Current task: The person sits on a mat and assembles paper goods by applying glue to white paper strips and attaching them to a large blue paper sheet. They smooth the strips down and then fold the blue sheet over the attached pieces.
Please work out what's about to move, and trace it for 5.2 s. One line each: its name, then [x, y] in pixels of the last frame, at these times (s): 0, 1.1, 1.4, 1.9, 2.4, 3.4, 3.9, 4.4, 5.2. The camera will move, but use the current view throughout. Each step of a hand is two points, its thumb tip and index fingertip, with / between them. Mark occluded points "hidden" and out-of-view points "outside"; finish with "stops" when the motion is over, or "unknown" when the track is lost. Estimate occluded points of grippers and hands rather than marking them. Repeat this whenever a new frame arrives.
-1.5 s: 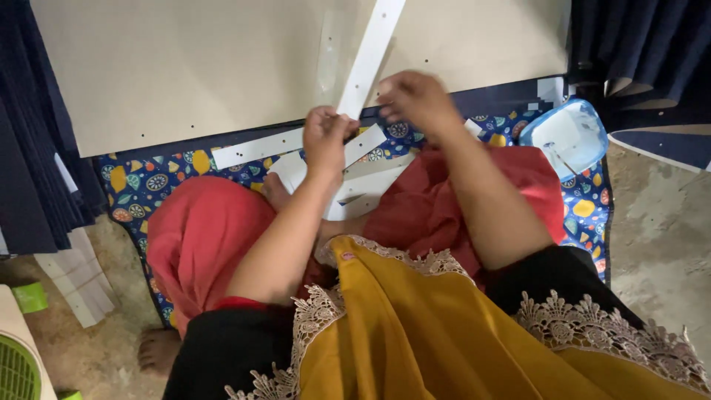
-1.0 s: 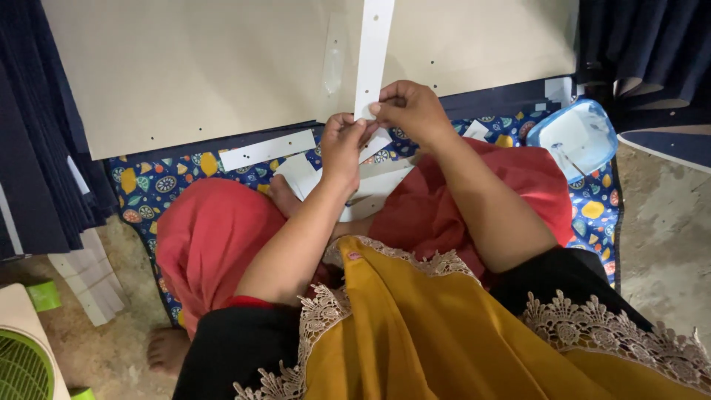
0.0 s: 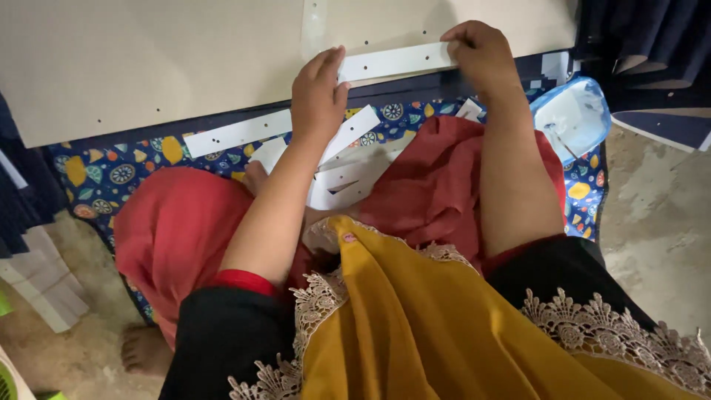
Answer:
left hand: [344, 83]/[341, 48] [357, 101]/[359, 74] [357, 102]/[359, 73] [355, 101]/[360, 73] [355, 103]/[360, 72] [347, 101]/[360, 72] [350, 106]/[362, 73] [346, 102]/[365, 71] [347, 101]/[367, 70]
right hand: [457, 49]/[443, 40] [456, 46]/[441, 42] [456, 47]/[441, 42] [457, 50]/[445, 41] [449, 50]/[450, 41] [435, 60]/[427, 63] [455, 50]/[441, 41] [447, 57]/[445, 45] [448, 61]/[446, 42]

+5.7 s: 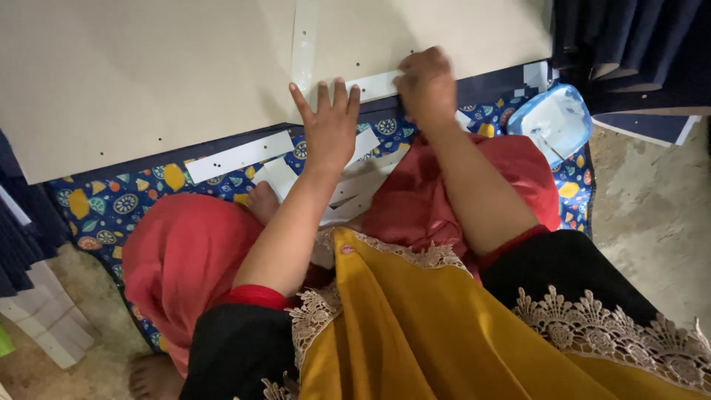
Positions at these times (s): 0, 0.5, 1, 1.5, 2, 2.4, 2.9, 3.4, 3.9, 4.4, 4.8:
white paper strip with holes: [304, 44] [304, 44] [308, 67] [231, 106] [191, 154] [207, 127] [192, 146] [107, 110] [130, 141] [137, 147] [135, 150]
left hand: [343, 117]/[354, 89] [352, 104]/[352, 86] [310, 115]/[279, 81] [278, 184]/[274, 137] [246, 224]/[243, 173] [231, 206]/[240, 162] [128, 195]/[158, 180] [30, 175]/[17, 170] [89, 163]/[77, 156] [106, 157]/[85, 156] [106, 161]/[87, 156]
right hand: [401, 79]/[405, 67] [362, 114]/[361, 91] [394, 106]/[393, 74] [344, 160]/[339, 139] [307, 213]/[299, 208] [301, 217]/[300, 203] [278, 112]/[278, 54] [180, 92]/[178, 83] [187, 119]/[188, 110] [189, 132]/[187, 121] [188, 136]/[186, 126]

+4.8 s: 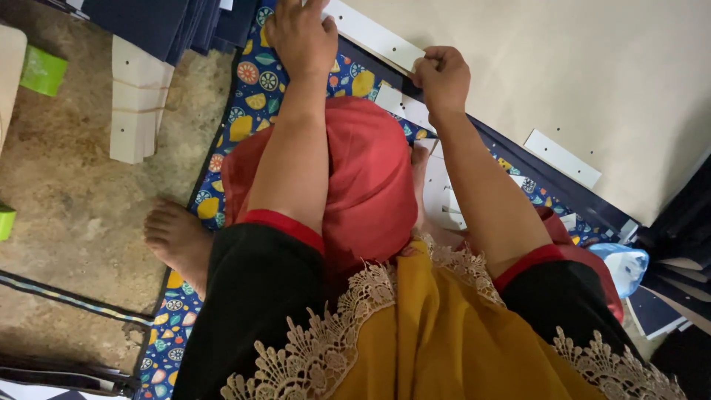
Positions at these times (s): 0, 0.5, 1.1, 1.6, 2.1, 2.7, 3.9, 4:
white paper strip with holes: [370, 34] [368, 33] [365, 31] [368, 32] [364, 30] [358, 21] stops
left hand: [323, 17]/outside [326, 15]/outside [322, 13]/outside [330, 10]/[335, 7] [347, 44]/[358, 14] [366, 43]/[373, 19] [360, 51]/[375, 24] [357, 48]/[373, 23]
right hand: [421, 65]/[424, 56] [421, 63]/[418, 55] [417, 63]/[415, 52] [424, 78]/[415, 61] [414, 61]/[398, 50] [388, 64]/[377, 25] [399, 68]/[378, 33] [398, 71]/[382, 43]

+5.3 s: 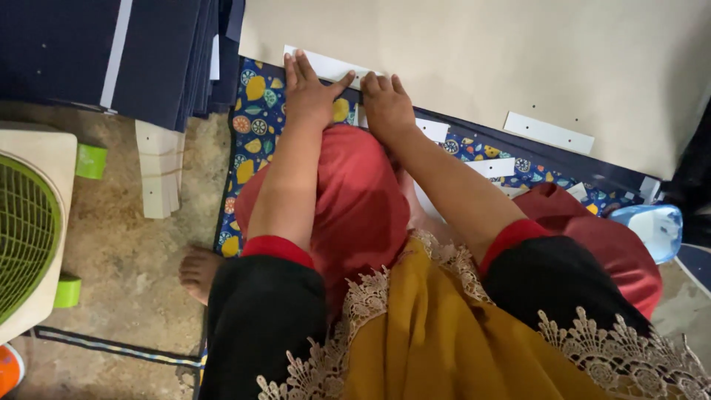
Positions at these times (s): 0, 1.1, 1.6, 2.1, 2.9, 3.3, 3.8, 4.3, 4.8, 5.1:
large navy paper sheet with beige back: [472, 58] [472, 58] [472, 58] [504, 1] outside outside [576, 21] [536, 20] [526, 46] [517, 90]
left hand: [334, 95]/[355, 71] [318, 106]/[344, 68] [353, 82]/[355, 69] [500, 130]/[498, 90] [549, 152]/[555, 101] [531, 154]/[534, 108] [526, 89]/[514, 39] [472, 143]/[492, 90] [444, 120]/[446, 120] [445, 154]/[448, 142]
right hand: [371, 103]/[363, 76] [369, 98]/[364, 78] [512, 121]/[514, 101] [579, 130]/[595, 114] [572, 124]/[577, 111] [568, 134]/[576, 114] [527, 129]/[529, 109] [504, 141]/[511, 111] [502, 160]/[506, 143] [523, 196]/[522, 188]

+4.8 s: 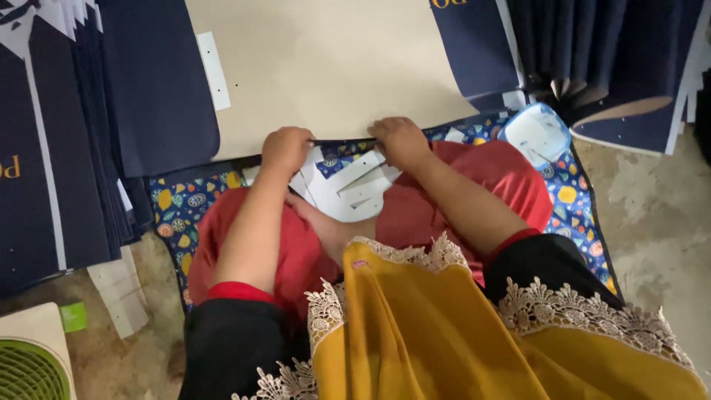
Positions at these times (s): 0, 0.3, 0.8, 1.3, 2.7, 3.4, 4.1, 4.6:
large navy paper sheet with beige back: [328, 61] [324, 93] [323, 84] [326, 84] [331, 85] [338, 81] [336, 78] [332, 84]
left hand: [309, 142]/[314, 141] [304, 167]/[304, 157] [292, 112]/[275, 78] [309, 130]/[319, 103] [311, 130]/[318, 103] [313, 123]/[298, 105] [308, 122]/[282, 103] [311, 123]/[285, 104]
right hand: [377, 145]/[370, 131] [392, 163]/[391, 157] [368, 139]/[350, 119] [378, 119]/[371, 93] [367, 114]/[355, 100] [376, 111]/[365, 98] [343, 136]/[348, 103] [428, 97]/[447, 74]

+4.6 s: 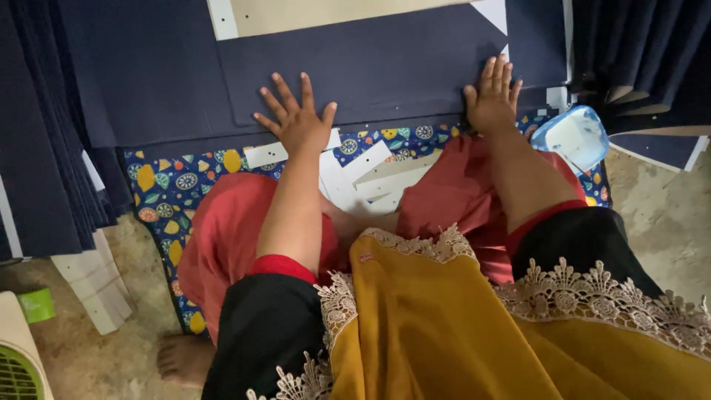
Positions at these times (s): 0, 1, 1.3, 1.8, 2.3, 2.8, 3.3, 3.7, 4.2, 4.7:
large navy paper sheet with beige back: [361, 56] [354, 49] [354, 49] [354, 49] [362, 32] [344, 32] outside outside outside [345, 12]
left hand: [333, 103]/[301, 74] [311, 103]/[242, 76] [315, 107]/[244, 75] [311, 108]/[244, 75] [267, 101]/[236, 93] [253, 118]/[240, 106] [261, 114]/[232, 107] [269, 105]/[245, 97] [233, 101]/[213, 87] [261, 116]/[259, 101]
right hand: [469, 84]/[492, 58] [318, 124]/[329, 87] [342, 130]/[348, 89] [457, 84]/[490, 67] [409, 115]/[426, 87] [346, 111]/[387, 98] [520, 21]/[539, 2] [332, 83]/[327, 69] [251, 95]/[235, 67] [276, 104]/[273, 92]

